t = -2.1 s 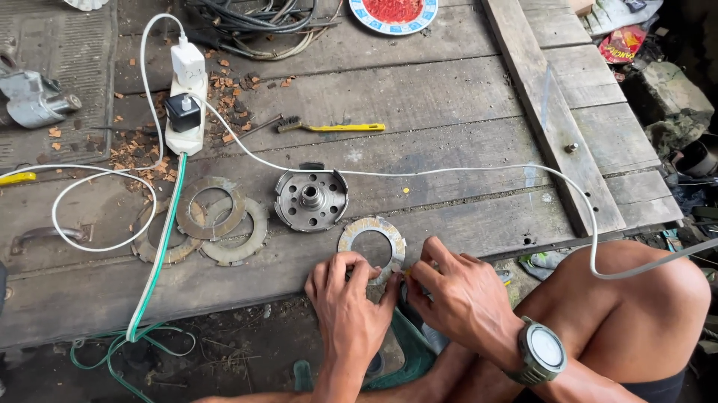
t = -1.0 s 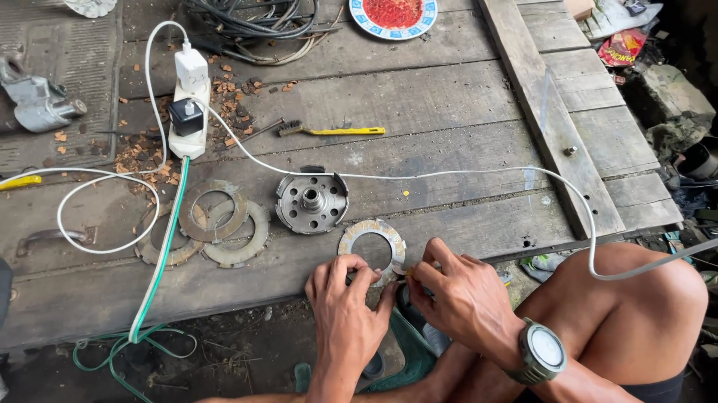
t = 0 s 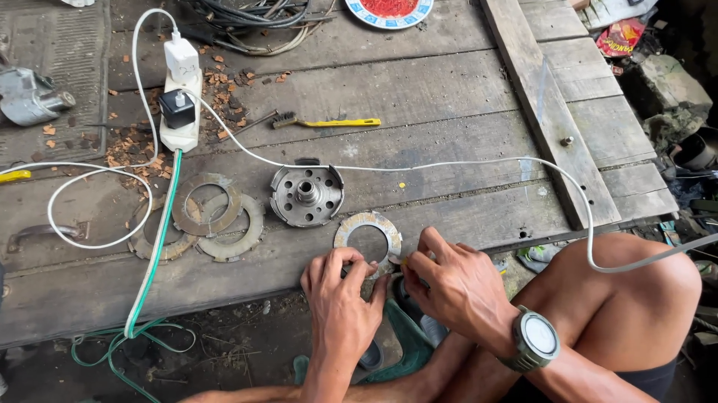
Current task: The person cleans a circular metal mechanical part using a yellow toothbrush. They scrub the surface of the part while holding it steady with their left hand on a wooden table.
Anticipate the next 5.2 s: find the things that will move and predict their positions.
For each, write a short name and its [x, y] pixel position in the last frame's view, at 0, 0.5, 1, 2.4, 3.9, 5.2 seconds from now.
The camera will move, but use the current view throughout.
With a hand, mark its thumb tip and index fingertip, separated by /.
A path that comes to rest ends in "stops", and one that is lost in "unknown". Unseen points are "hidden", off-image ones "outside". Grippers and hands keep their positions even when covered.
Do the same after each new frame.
yellow utility knife: [418, 261] [418, 256] [419, 258] [426, 253] [424, 254] [456, 262]
right hand: [404, 269]/[419, 268] [406, 261]/[418, 262] [407, 265]/[419, 263] [412, 259]/[427, 262] [411, 260]/[425, 262] [436, 263]/[446, 261]

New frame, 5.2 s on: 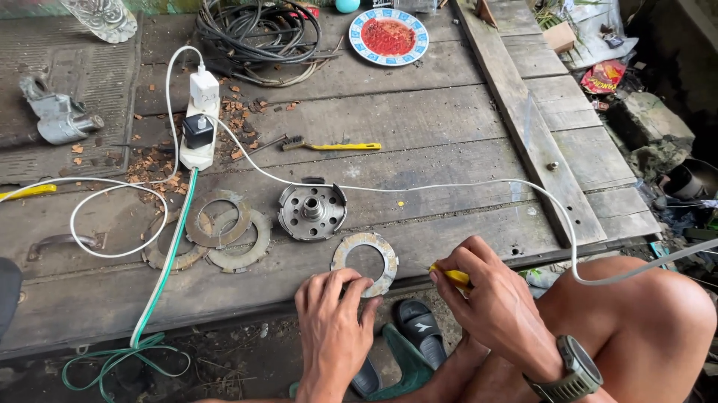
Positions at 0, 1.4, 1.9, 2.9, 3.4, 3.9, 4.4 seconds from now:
yellow utility knife: [453, 275] [434, 274] [435, 257] [425, 241] [439, 257] [446, 246] [446, 244]
left hand: [378, 300]/[369, 285] [415, 391]/[391, 402] [413, 390]/[393, 399] [361, 294]/[366, 282] [370, 295]/[343, 267] stops
right hand: [434, 276]/[444, 275] [428, 286]/[429, 269] [433, 265]/[428, 253] [404, 253]/[413, 243] [396, 268]/[417, 262] [399, 256]/[418, 248] [398, 254]/[421, 246]

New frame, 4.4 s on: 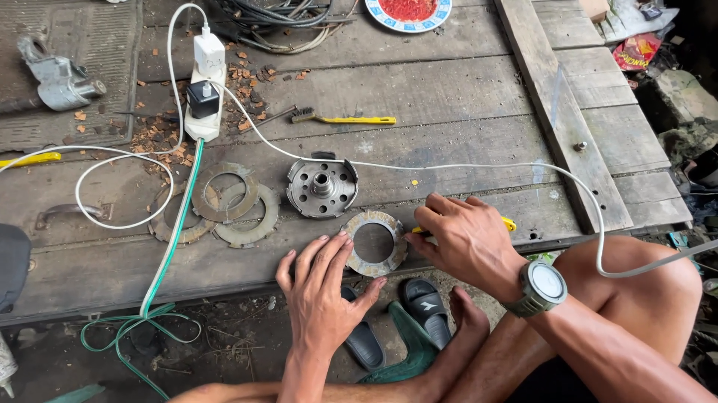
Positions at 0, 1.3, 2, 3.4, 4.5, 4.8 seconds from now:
yellow utility knife: [459, 227] [455, 242] [456, 234] [452, 245] [459, 235] [457, 237]
right hand: [408, 236]/[432, 228] [402, 250]/[425, 245] [402, 239]/[426, 235] [401, 255]/[421, 247] [404, 240]/[428, 236] [404, 244]/[426, 239]

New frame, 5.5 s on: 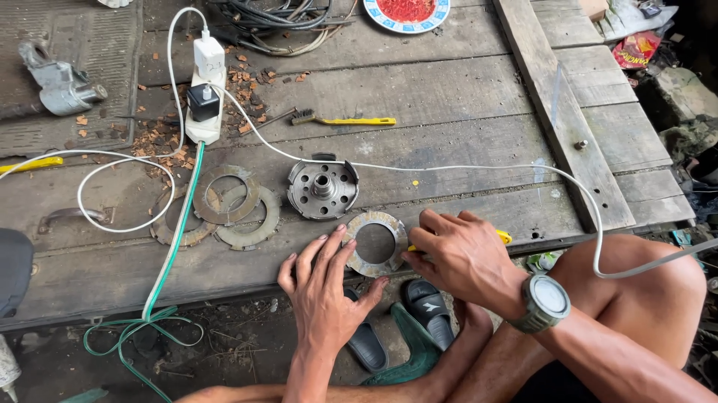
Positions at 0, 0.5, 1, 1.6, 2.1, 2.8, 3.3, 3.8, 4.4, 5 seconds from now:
left hand: [384, 275]/[353, 246] [366, 273]/[359, 251] [365, 273]/[361, 248] [370, 273]/[351, 243] stops
right hand: [405, 254]/[428, 249] [404, 239]/[429, 233] [393, 259]/[417, 248] [393, 261]/[411, 251] [398, 250]/[417, 243] [395, 259]/[416, 249] [401, 244]/[422, 238] [395, 259]/[414, 250] stops

